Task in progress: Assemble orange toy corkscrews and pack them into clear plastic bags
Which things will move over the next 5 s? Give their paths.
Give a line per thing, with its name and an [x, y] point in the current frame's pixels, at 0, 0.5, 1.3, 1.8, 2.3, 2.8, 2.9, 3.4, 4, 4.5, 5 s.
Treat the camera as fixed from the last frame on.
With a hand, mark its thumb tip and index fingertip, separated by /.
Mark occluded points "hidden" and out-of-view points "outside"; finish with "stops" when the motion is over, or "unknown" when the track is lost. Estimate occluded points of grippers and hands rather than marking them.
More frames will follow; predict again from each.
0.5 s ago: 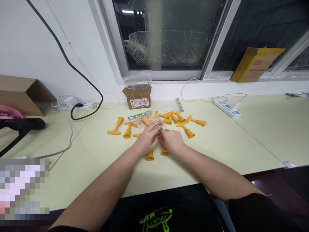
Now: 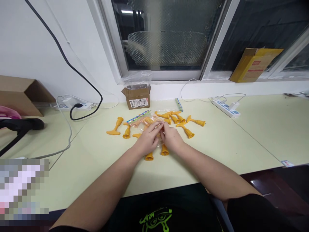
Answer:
orange toy corkscrew: [164, 149] [164, 149] [164, 149] [171, 145] [175, 134] [169, 129] [166, 126] [158, 129] [158, 132] hidden hidden
left hand: [155, 136]/[165, 123] [154, 136]/[165, 123] [153, 135]/[162, 128] [154, 135]/[160, 125] [153, 135]/[159, 122] [153, 133]/[160, 127] [153, 133]/[159, 128] [152, 132]/[158, 122] [156, 135]/[164, 124] [157, 138]/[168, 126] [158, 138]/[168, 126]
right hand: [162, 130]/[161, 126] [157, 138]/[152, 131] [160, 137]/[154, 137] [166, 153]/[169, 150] [180, 138]/[177, 134] [168, 126]/[169, 119] [168, 124]/[171, 119] [160, 132]/[158, 123] [159, 135]/[154, 129] [157, 135]/[154, 129] [161, 133]/[158, 126]

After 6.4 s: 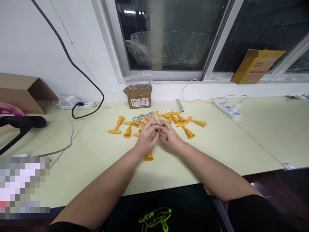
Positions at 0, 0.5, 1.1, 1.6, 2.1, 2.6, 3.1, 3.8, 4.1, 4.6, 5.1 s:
clear plastic bag with colorful header: [154, 121] [152, 124] [156, 126] [159, 130] [163, 134] [163, 143] [164, 142] [161, 143] stops
orange toy corkscrew: [149, 156] [149, 156] [149, 156] [149, 156] [137, 155] [136, 159] stops
orange toy corkscrew: hidden hidden hidden [134, 155] [128, 155] [125, 141] stops
left hand: [158, 132]/[163, 130] [160, 136]/[166, 136] [160, 139]/[163, 137] [154, 149]/[151, 144] [140, 145]/[140, 143] [159, 141]/[161, 133] [159, 142]/[161, 132] [162, 149]/[163, 132] [155, 134]/[158, 132] [157, 134]/[157, 136] [156, 136]/[160, 136]
right hand: [159, 135]/[154, 131] [160, 139]/[156, 136] [159, 139]/[156, 138] [163, 140]/[159, 135] [175, 142]/[168, 139] [175, 146]/[172, 146] [176, 141]/[177, 135] [171, 149]/[168, 128] [170, 144]/[167, 132] [171, 142]/[166, 134] [170, 142]/[163, 136]

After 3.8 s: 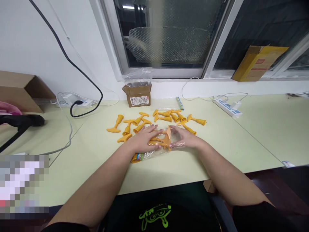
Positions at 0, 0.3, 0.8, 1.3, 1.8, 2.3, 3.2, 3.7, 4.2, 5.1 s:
clear plastic bag with colorful header: [160, 142] [159, 144] [158, 143] [159, 144] [161, 143] [161, 139] [153, 140] [152, 140] [151, 140] [153, 137]
orange toy corkscrew: [188, 128] [188, 128] [188, 128] [188, 128] [186, 127] [188, 123] [182, 128] [176, 130] hidden hidden
left hand: [161, 148]/[163, 131] [155, 133]/[157, 131] [156, 133]/[157, 135] [156, 135]/[159, 134] [159, 146]/[162, 133] [157, 142]/[168, 133] [175, 142]/[176, 143] [176, 140]/[179, 138] [177, 141]/[180, 141] [178, 143]/[181, 143]
right hand: [171, 147]/[168, 127] [170, 142]/[166, 130] [170, 140]/[165, 132] [170, 140]/[162, 135] [186, 129]/[187, 128] [187, 122]/[189, 112] [185, 127]/[184, 122] [176, 133]/[174, 132] unknown

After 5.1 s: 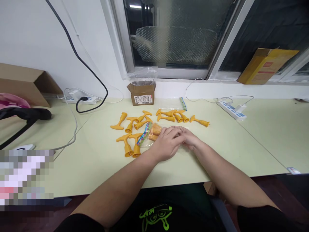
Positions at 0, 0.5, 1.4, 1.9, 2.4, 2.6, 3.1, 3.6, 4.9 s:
clear plastic bag with colorful header: [156, 135] [154, 139] [162, 146] [157, 139] [156, 136] [156, 135] [157, 132] [153, 132] [152, 132]
orange toy corkscrew: [200, 121] [200, 121] [200, 121] [200, 121] [200, 121] [200, 121] [200, 121] [200, 121] [189, 131]
left hand: [180, 143]/[183, 143] [177, 138]/[181, 136] [160, 133]/[162, 130] [177, 155]/[180, 158] [173, 153]/[174, 153] [170, 151]/[173, 146] [169, 148]/[174, 142] [177, 142]/[177, 142] [173, 136]/[172, 132]

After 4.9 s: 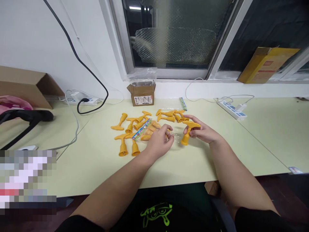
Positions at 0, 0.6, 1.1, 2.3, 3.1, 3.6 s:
clear plastic bag with colorful header: [152, 133] [152, 132] [153, 131] [153, 134] [174, 131] [169, 131]
orange toy corkscrew: [188, 131] [179, 139] [177, 132] hidden hidden hidden
left hand: [173, 136]/[172, 132] [172, 137]/[174, 133] [174, 138]/[177, 135] [174, 139]/[173, 127] [171, 131]/[173, 131] [155, 118]/[166, 116]
right hand: [190, 134]/[184, 119] [179, 144]/[178, 140] [173, 135]/[171, 132] [175, 131]/[176, 131] [187, 121]/[184, 122] [178, 127]/[177, 123]

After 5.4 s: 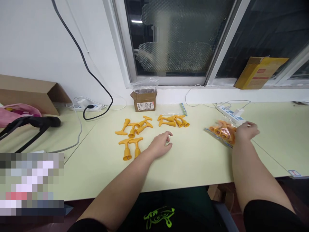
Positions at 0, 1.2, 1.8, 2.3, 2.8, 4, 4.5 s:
clear plastic bag with colorful header: [224, 131] [230, 130] stops
clear plastic bag with colorful header: [173, 110] [183, 108] [181, 122] [175, 121] [172, 122] [152, 125] [151, 127]
left hand: [170, 144]/[172, 137] [164, 135]/[163, 129] [164, 136]/[162, 129] [155, 127]/[150, 113] [156, 125]/[156, 125] [166, 141]/[165, 137] [161, 140]/[161, 136]
right hand: [249, 120]/[250, 121] [180, 110]/[179, 106] [177, 120]/[176, 119] [183, 123]/[179, 122] [185, 121]/[186, 114] [171, 140]/[168, 139] [170, 140]/[167, 139]

